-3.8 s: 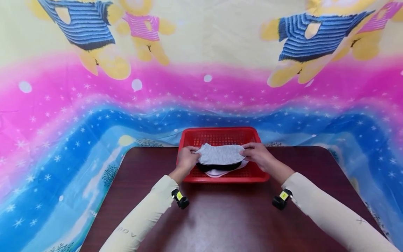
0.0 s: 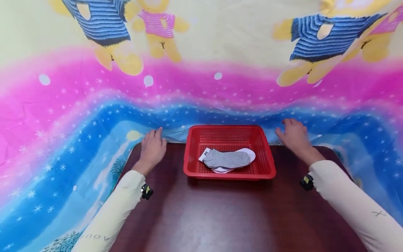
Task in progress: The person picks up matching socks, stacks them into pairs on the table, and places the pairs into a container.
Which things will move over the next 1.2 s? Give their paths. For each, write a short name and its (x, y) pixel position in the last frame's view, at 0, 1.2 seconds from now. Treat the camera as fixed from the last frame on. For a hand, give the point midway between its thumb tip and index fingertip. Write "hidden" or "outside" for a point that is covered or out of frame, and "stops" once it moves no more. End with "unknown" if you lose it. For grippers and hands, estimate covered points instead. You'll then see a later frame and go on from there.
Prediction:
right hand: (282, 126) (294, 124)

